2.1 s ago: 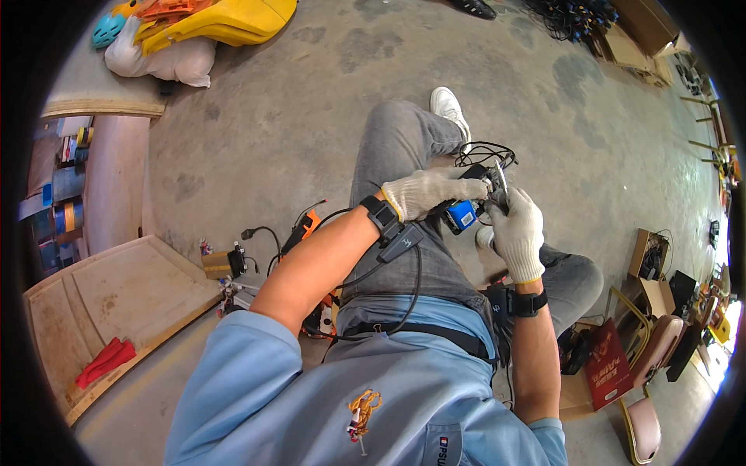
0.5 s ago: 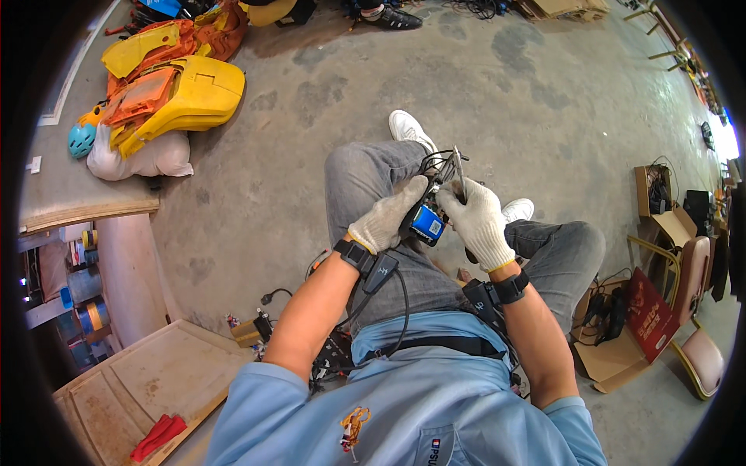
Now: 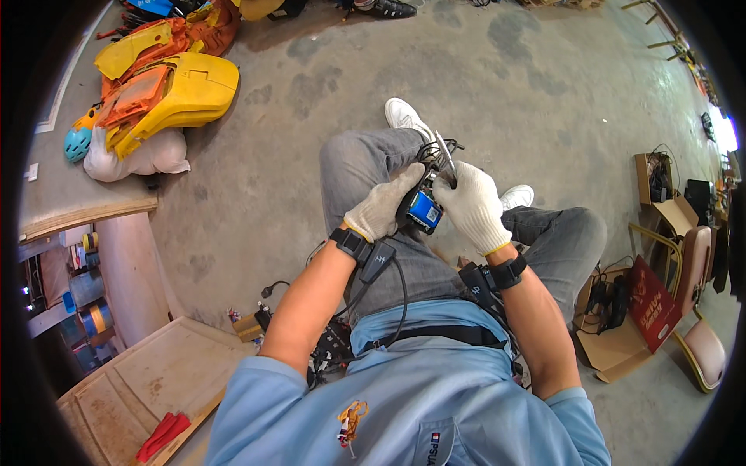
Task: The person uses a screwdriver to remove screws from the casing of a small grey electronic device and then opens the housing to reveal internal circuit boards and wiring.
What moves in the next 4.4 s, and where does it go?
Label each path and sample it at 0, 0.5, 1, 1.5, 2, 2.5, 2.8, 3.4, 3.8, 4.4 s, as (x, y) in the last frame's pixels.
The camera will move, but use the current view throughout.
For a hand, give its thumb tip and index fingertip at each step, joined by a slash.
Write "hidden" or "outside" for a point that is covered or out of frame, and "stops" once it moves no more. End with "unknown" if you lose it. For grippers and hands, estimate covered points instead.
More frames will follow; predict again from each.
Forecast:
screwdriver with black handle: (456, 181) (452, 190) (457, 186) (455, 181) (464, 178) (463, 179) (468, 183) (461, 178) (493, 176) (481, 206)
left hand: (421, 200)/(423, 174) (408, 225)/(419, 173) (414, 205)/(426, 164) (426, 184)/(431, 169) (426, 167)/(440, 170) (429, 169)/(443, 173) (420, 172)/(430, 174) (419, 170)/(434, 177) (407, 168)/(430, 173) (415, 178)/(431, 174)
right hand: (440, 180)/(449, 181) (435, 186)/(440, 173) (439, 181)/(440, 172) (438, 180)/(439, 171) (444, 179)/(447, 169) (445, 180)/(448, 172) (443, 176)/(444, 170) (437, 177)/(446, 176) (466, 160)/(466, 163) (458, 189)/(454, 189)

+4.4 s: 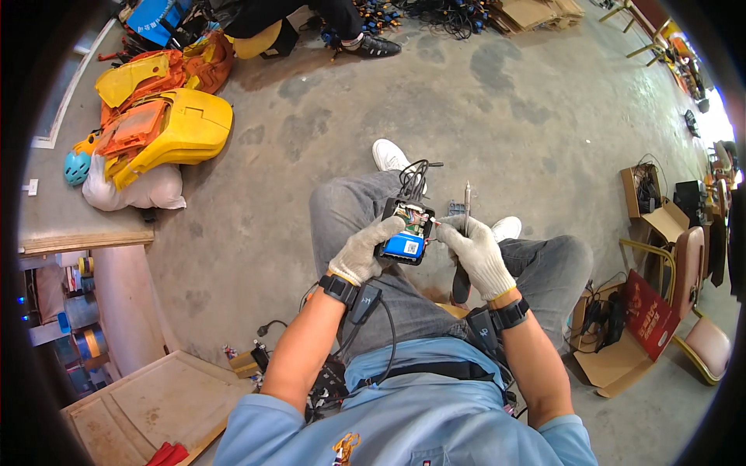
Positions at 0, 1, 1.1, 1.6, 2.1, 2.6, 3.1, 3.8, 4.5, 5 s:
screwdriver with black handle: (464, 242) (457, 238) (456, 239) (453, 239) (453, 238) (451, 236) (445, 234) (466, 243) (446, 227) (452, 236)
left hand: (399, 220)/(415, 215) (410, 232)/(421, 220) (410, 233)/(421, 220) (412, 233)/(422, 218) (413, 232)/(422, 219) (412, 233)/(422, 218) (410, 233)/(421, 217) (400, 226)/(417, 219) (400, 231)/(413, 222) (404, 231)/(419, 222)
right hand: (441, 228)/(438, 228) (435, 237)/(441, 235) (435, 236)/(442, 236) (434, 234)/(442, 236) (434, 234)/(442, 233) (431, 234)/(440, 231) (427, 231)/(434, 232) (441, 233)/(437, 234) (424, 228)/(433, 221) (419, 230)/(432, 225)

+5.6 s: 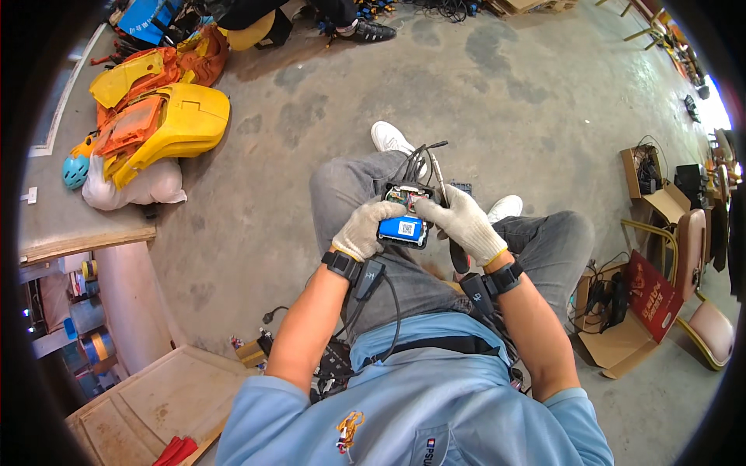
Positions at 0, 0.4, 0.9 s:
screwdriver with black handle: (450, 212) (462, 219) (491, 223)
left hand: (404, 217)/(414, 210) (403, 229)/(413, 214) (396, 200)/(412, 197)
right hand: (418, 202)/(427, 207) (446, 189)/(442, 211) (484, 197)/(480, 206)

